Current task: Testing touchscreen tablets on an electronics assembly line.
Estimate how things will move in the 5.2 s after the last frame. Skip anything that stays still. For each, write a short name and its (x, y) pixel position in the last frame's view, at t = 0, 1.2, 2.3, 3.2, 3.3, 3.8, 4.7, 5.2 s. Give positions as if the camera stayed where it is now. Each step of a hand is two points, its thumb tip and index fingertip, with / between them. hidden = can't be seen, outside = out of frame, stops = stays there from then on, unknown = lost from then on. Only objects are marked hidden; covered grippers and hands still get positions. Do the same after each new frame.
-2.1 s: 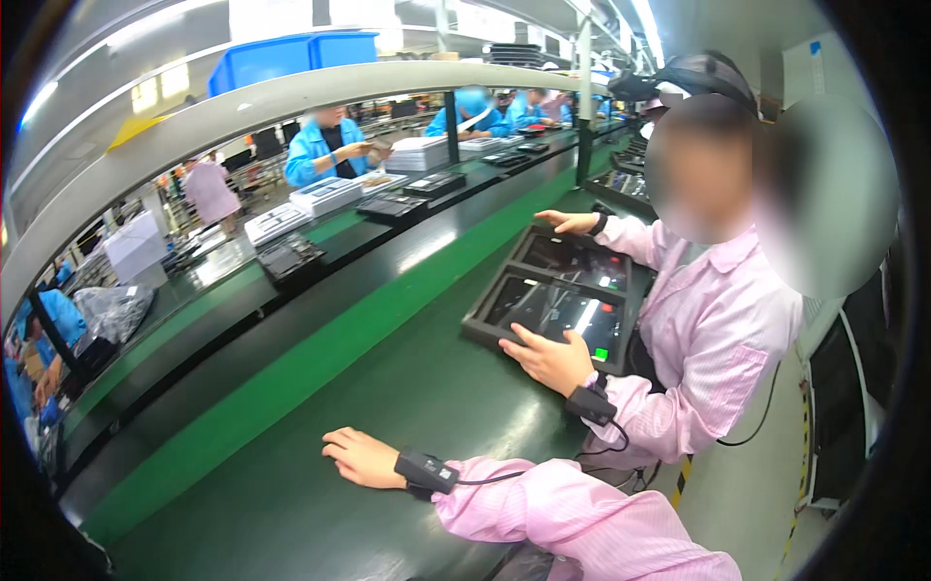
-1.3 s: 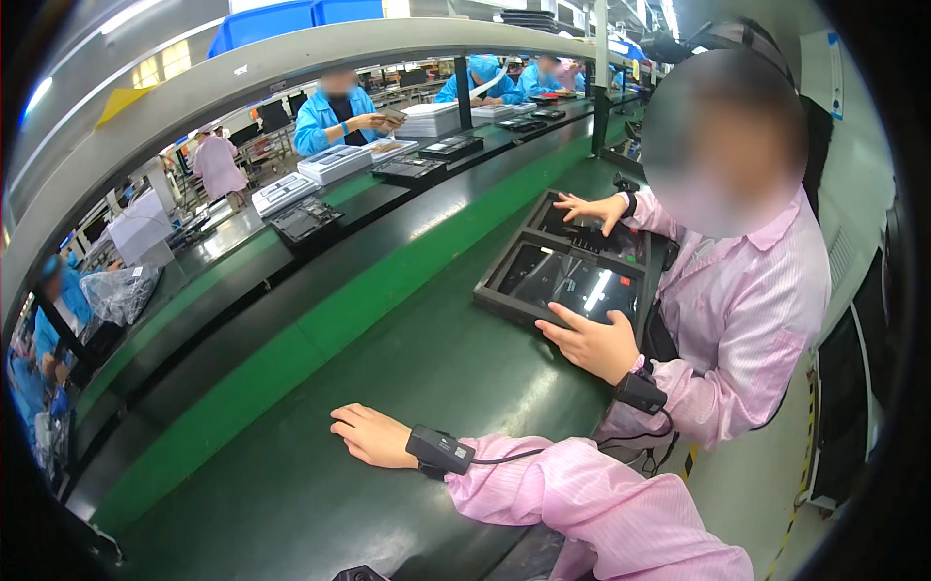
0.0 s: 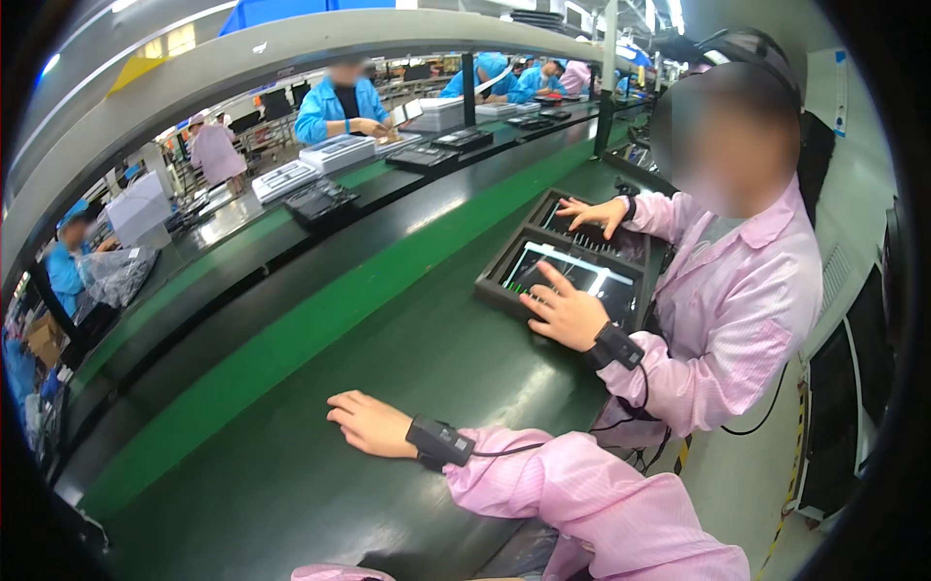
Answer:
left hand: outside outside outside (563, 577)/(596, 553) (559, 579)/(591, 558) (558, 579)/(583, 562) outside/(597, 560) outside/(613, 555)
right hand: (344, 431)/(330, 416) (343, 428)/(329, 416) (345, 431)/(332, 418) (397, 497)/(380, 469) (400, 504)/(384, 476) (402, 506)/(385, 479) (409, 500)/(391, 472) (419, 503)/(401, 476)

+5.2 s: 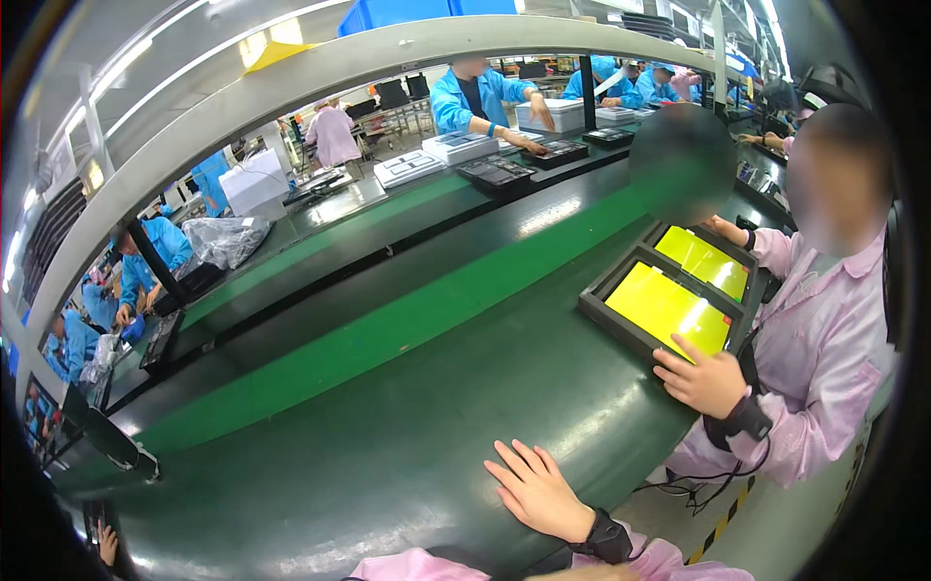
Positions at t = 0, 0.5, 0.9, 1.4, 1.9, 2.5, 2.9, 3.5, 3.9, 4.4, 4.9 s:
black tray holding two tablets: (687, 282) (687, 282) (687, 282) (687, 282) (687, 282) (554, 401) (554, 402) (479, 425) (456, 450) (462, 461) (464, 462)
left hand: outside/(656, 577) (554, 436)/(553, 415) (566, 402)/(562, 382) (426, 409)/(415, 384) (437, 414)/(426, 392) (417, 435)/(381, 398) (458, 499)/(450, 466) (371, 527)/(360, 512) (378, 559)/(368, 551) (391, 572)/(386, 561) (402, 574)/(387, 560)
right hand: (499, 492)/(490, 463) (523, 533)/(512, 510) (693, 468)/(691, 459) (546, 471)/(546, 438) (574, 489)/(565, 483) (631, 480)/(648, 438) (614, 492)/(638, 463) (493, 494)/(530, 473) (471, 544)/(486, 524) (590, 486)/(597, 470) (584, 508)/(574, 488)

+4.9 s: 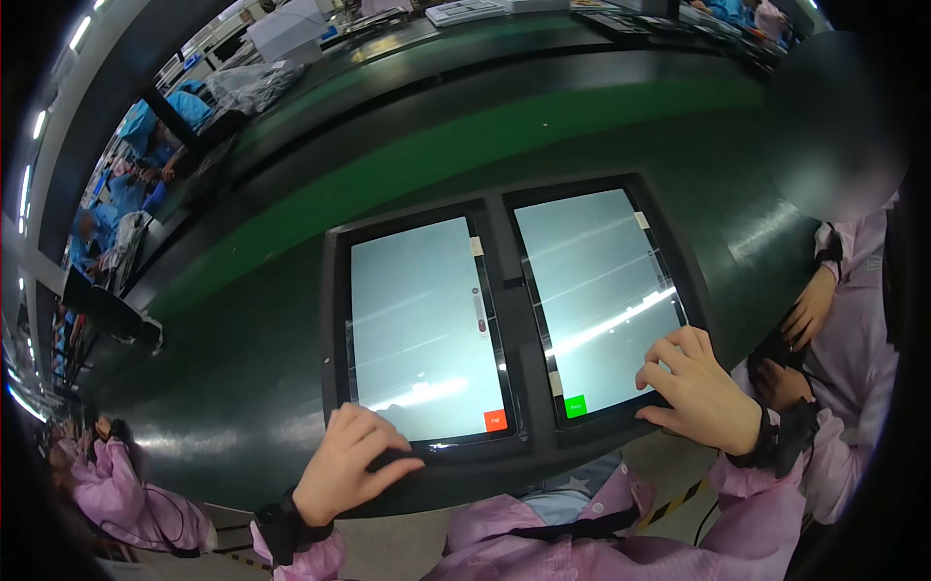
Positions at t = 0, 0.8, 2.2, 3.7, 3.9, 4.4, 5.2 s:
left hand: (418, 472)/(403, 451) (421, 469)/(428, 442) (434, 470)/(441, 454) (422, 453)/(419, 448) (383, 415)/(376, 413) (331, 396)/(323, 400) (357, 416)/(346, 408)
right hand: (646, 417)/(646, 387) (655, 379)/(657, 370) (593, 365)/(579, 345) (625, 329)/(599, 333) (629, 325)/(606, 331) (636, 320)/(615, 328) (619, 326)/(593, 332)

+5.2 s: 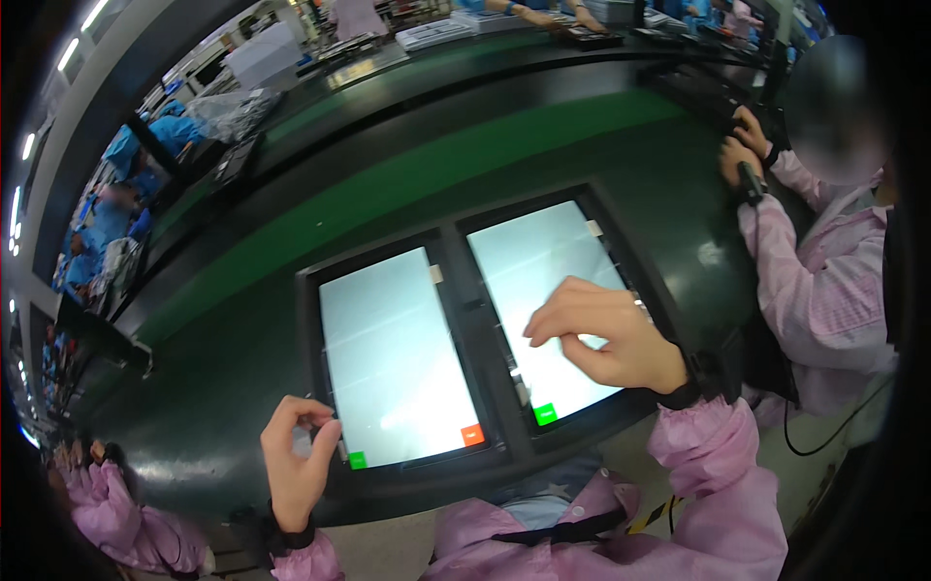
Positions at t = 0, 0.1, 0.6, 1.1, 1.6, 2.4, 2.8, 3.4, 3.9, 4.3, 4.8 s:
left hand: (334, 427)/(323, 420) (335, 426)/(326, 419) (312, 410)/(305, 391) (337, 457)/(293, 407) (355, 472)/(303, 409) (322, 371)/(321, 342) (321, 374)/(320, 340) (321, 338)/(317, 303) (325, 348)/(324, 306) (376, 412)/(387, 371) (423, 471)/(458, 421)
right hand: (568, 334)/(540, 341) (559, 333)/(530, 341) (582, 331)/(563, 330) (588, 434)/(568, 420) (591, 445)/(572, 432) (572, 293)/(556, 269) (577, 295)/(560, 274) (521, 263)/(495, 244) (532, 267)/(507, 251) (601, 316)/(568, 296) (661, 371)/(626, 340)

